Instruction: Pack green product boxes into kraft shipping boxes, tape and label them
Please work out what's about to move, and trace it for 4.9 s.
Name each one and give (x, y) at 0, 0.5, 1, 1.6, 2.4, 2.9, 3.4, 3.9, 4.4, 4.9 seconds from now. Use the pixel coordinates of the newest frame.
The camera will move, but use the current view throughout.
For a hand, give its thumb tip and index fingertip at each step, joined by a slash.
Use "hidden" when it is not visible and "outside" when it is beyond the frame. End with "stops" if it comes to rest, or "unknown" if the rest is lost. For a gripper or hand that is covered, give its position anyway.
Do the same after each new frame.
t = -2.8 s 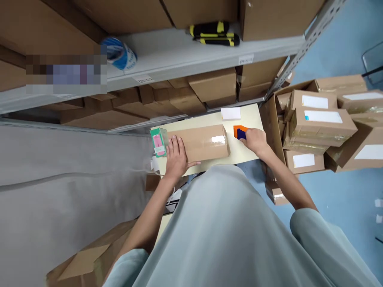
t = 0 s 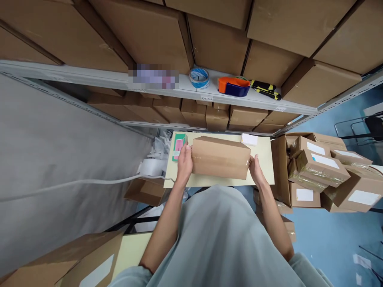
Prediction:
kraft shipping box: (220, 158) (219, 156) (219, 157) (220, 157) (222, 160) (198, 207) outside outside outside outside
left hand: (188, 146)/(189, 142) (195, 162)/(200, 166) (190, 149)/(197, 151) (191, 156)/(195, 160) (195, 159)/(195, 162) (153, 238)/(162, 232) outside outside outside outside
right hand: (256, 154)/(241, 152) (240, 163)/(238, 161) (246, 150)/(239, 152) (246, 159)/(243, 159) (252, 161)/(247, 163) (240, 186)/(237, 181) (131, 286)/(150, 260) outside/(98, 276) outside outside

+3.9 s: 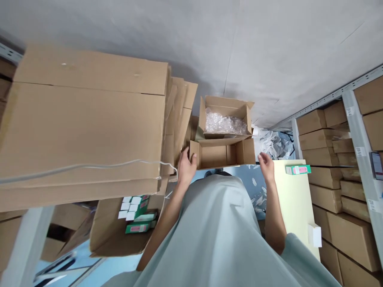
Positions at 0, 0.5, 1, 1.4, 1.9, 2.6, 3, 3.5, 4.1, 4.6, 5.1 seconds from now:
kraft shipping box: (222, 153) (223, 152) (222, 151) (222, 150) (222, 151) (221, 152) (221, 151) (218, 152) (236, 172) (283, 206) (298, 216)
large bubble wrap piece: hidden hidden (223, 123) (232, 119) (230, 145) (217, 152) (219, 152) (219, 152) (237, 172) (278, 201) (297, 214)
left hand: (194, 154)/(190, 147) (209, 138)/(212, 133) stops
right hand: (259, 155)/(259, 154) (223, 126)/(225, 115) (225, 125)/(223, 121) (242, 125)/(242, 118) (244, 152)/(241, 145) (229, 154)/(228, 144) (234, 159)/(231, 150) (250, 154)/(252, 156) (269, 191)/(266, 196) (313, 249)/(300, 251) (337, 261)/(323, 261)

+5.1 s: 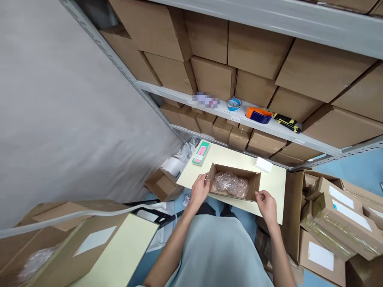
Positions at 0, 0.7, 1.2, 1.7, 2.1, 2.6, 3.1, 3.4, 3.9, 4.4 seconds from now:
kraft shipping box: (234, 183) (229, 178) (233, 179) (233, 179) (233, 179) (233, 179) (233, 179) (235, 177) (233, 180) (192, 208)
green product box: (201, 153) (201, 153) (201, 151) (207, 152) (216, 152) (240, 182) (237, 176) (237, 176) (236, 178) (189, 213)
large bubble wrap piece: (230, 184) (229, 181) (229, 181) (229, 181) (229, 181) (229, 181) (229, 181) (229, 181) (229, 190) (196, 216)
left hand: (207, 180)/(209, 174) (201, 161)/(196, 156) (203, 160)/(196, 154) unknown
right hand: (256, 191)/(258, 199) (232, 159)/(236, 162) (209, 158)/(212, 160) (224, 163)/(225, 165) (237, 168)/(244, 155) (252, 193)/(255, 176) (259, 188)/(263, 180) (260, 187)/(262, 187) (258, 189)/(259, 195) (219, 205)/(224, 211)

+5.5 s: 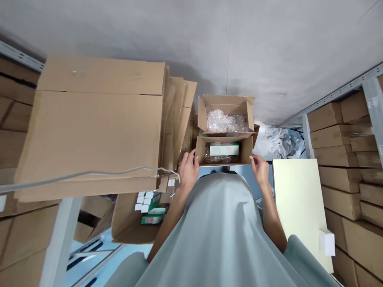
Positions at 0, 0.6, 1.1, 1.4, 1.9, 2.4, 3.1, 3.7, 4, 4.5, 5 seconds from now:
small bubble wrap wad: hidden hidden hidden (220, 115) (242, 145) (234, 154) stops
small bubble wrap wad: hidden hidden hidden hidden hidden hidden (226, 113) (218, 151) (216, 155) stops
small bubble wrap wad: hidden hidden hidden hidden hidden hidden hidden hidden hidden (216, 120) (226, 141)
left hand: (196, 158)/(196, 150) (210, 136)/(211, 132) (208, 137)/(211, 132) (208, 137)/(211, 132) (208, 138)/(212, 133) (208, 136)/(210, 131) (206, 135)/(210, 131) (208, 136)/(211, 131) stops
right hand: (251, 155)/(250, 160) (233, 123)/(235, 115) (213, 126)/(214, 113) (220, 115)/(220, 109) (236, 145)/(240, 139) (227, 124)/(230, 115) (222, 113)/(224, 110) (216, 153)/(216, 145) (221, 134)/(222, 130) (214, 124)/(214, 119) (239, 137)/(236, 134)

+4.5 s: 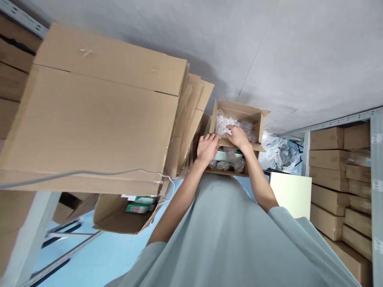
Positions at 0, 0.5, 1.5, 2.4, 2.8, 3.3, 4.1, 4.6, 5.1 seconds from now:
kraft shipping box: (229, 159) (233, 159) (246, 193) (314, 259) (323, 261) (326, 262) (322, 262) (313, 255) (312, 248)
green product box: (226, 155) (226, 155) (239, 187) (293, 237) (302, 239) (302, 239) (302, 239) hidden hidden
small bubble wrap wad: (239, 164) (239, 164) (248, 201) (300, 262) (311, 268) (311, 268) hidden hidden hidden
small bubble wrap wad: (221, 165) (221, 165) (232, 191) (298, 239) (310, 246) (310, 246) hidden hidden hidden
small bubble wrap wad: (228, 130) (236, 154) (248, 188) (304, 245) (310, 247) (310, 247) (310, 247) hidden hidden
left hand: (218, 146)/(220, 140) (218, 146)/(220, 140) (219, 174)/(217, 174) (299, 219)/(296, 215) (308, 224)/(306, 219) (306, 229)/(306, 221) (298, 236)/(311, 222) (298, 229)/(308, 215) (304, 224)/(303, 213)
right hand: (226, 134)/(226, 127) (249, 153)/(246, 148) (262, 215)/(259, 216) (308, 282)/(298, 278) (315, 280)/(309, 276) (331, 273)/(322, 267) (318, 270)/(322, 265) (310, 261)/(308, 253) (310, 256)/(308, 250)

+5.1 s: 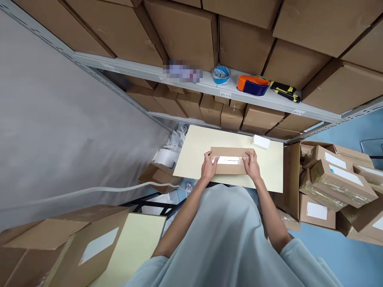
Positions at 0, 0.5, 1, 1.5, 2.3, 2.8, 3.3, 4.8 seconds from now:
kraft shipping box: (231, 161) (231, 162) (224, 160) (223, 156) stops
orange and blue tape dispenser: (253, 85) (253, 85) (253, 85) (253, 85) (250, 86) (226, 143) (221, 163) (227, 148)
left hand: (217, 157)/(211, 151) (215, 155)/(211, 148) (208, 149)/(205, 143) (210, 145)/(207, 136) (223, 126)/(219, 111) (199, 141)/(200, 132) (194, 155)/(199, 149) (190, 144)/(190, 149)
right hand: (244, 157)/(245, 153) (246, 156)/(252, 149) (240, 153)/(249, 150) (239, 146)/(247, 138) (246, 93)/(255, 86) (222, 152)/(232, 146) (214, 174)/(223, 167) (224, 153)/(233, 154)

